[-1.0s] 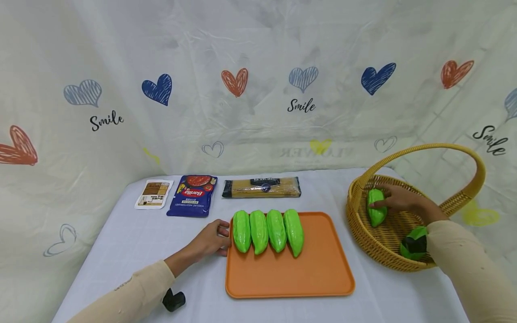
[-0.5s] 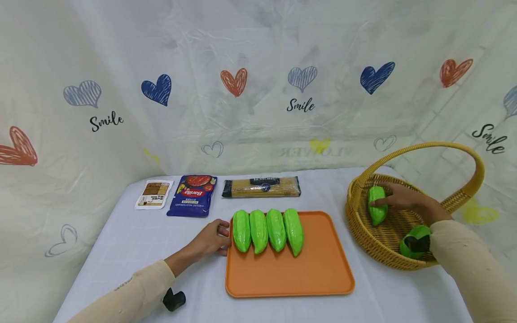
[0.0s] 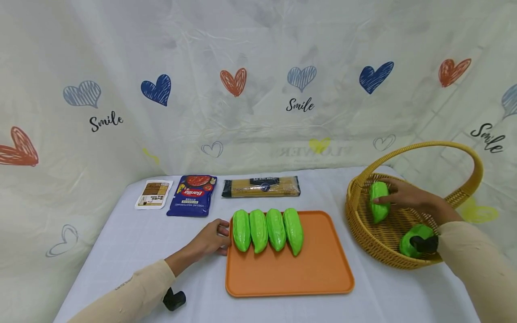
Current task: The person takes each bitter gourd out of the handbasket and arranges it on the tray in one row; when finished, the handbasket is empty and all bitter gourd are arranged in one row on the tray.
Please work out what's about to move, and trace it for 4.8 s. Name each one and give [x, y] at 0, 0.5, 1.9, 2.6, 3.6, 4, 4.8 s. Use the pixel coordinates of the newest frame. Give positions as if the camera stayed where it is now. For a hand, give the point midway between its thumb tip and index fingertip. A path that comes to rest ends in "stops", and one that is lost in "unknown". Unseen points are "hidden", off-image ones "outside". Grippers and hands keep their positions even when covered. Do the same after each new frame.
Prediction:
green bitter gourd: [379, 202] [378, 200] [388, 215] [389, 224] [365, 233] [351, 228] [326, 227]
right hand: [385, 190] [384, 188] [394, 199] [391, 208] [366, 216] [354, 212] [328, 213]

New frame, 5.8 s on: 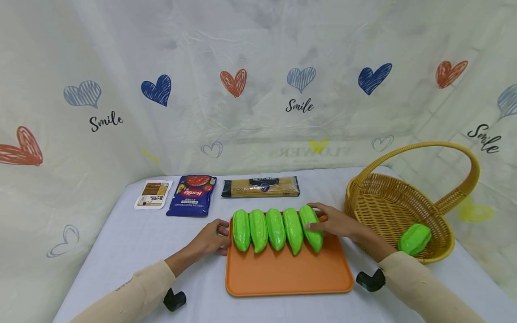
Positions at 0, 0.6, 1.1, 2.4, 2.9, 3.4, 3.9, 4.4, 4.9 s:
right hand: [313, 216] [312, 216] [311, 217] [336, 216] [362, 223] [389, 209] [405, 211] [404, 211] [398, 206]

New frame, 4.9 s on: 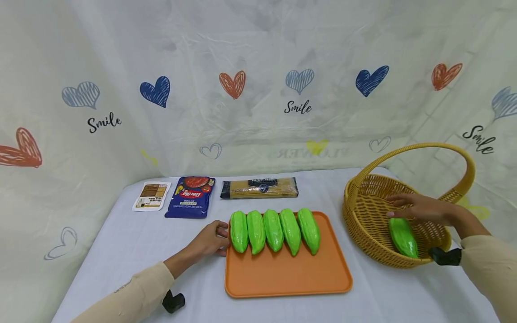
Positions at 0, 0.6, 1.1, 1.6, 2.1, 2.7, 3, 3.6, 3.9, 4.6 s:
green bitter gourd: [403, 238] [400, 237] [400, 236] [402, 236] [400, 236] [395, 229] [391, 223] [392, 219] stops
right hand: [396, 207] [390, 209] [393, 218] [394, 221] [393, 222] [390, 215] [387, 208] [389, 204] [389, 202] [393, 202]

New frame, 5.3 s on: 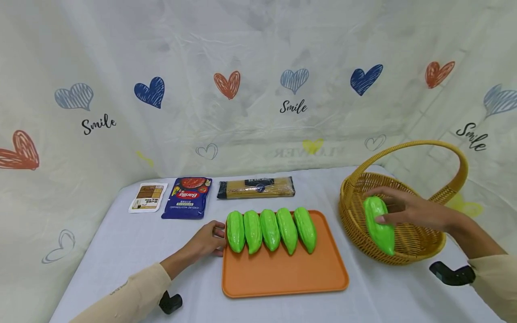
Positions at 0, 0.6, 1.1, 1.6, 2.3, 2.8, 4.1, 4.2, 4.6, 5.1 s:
green bitter gourd: [379, 224] [361, 231] [342, 232] [329, 231] [322, 226] [323, 226] [321, 226] stops
right hand: [380, 209] [360, 216] [343, 217] [331, 216] [322, 211] [324, 211] [327, 218] [327, 219] [327, 224] [327, 225]

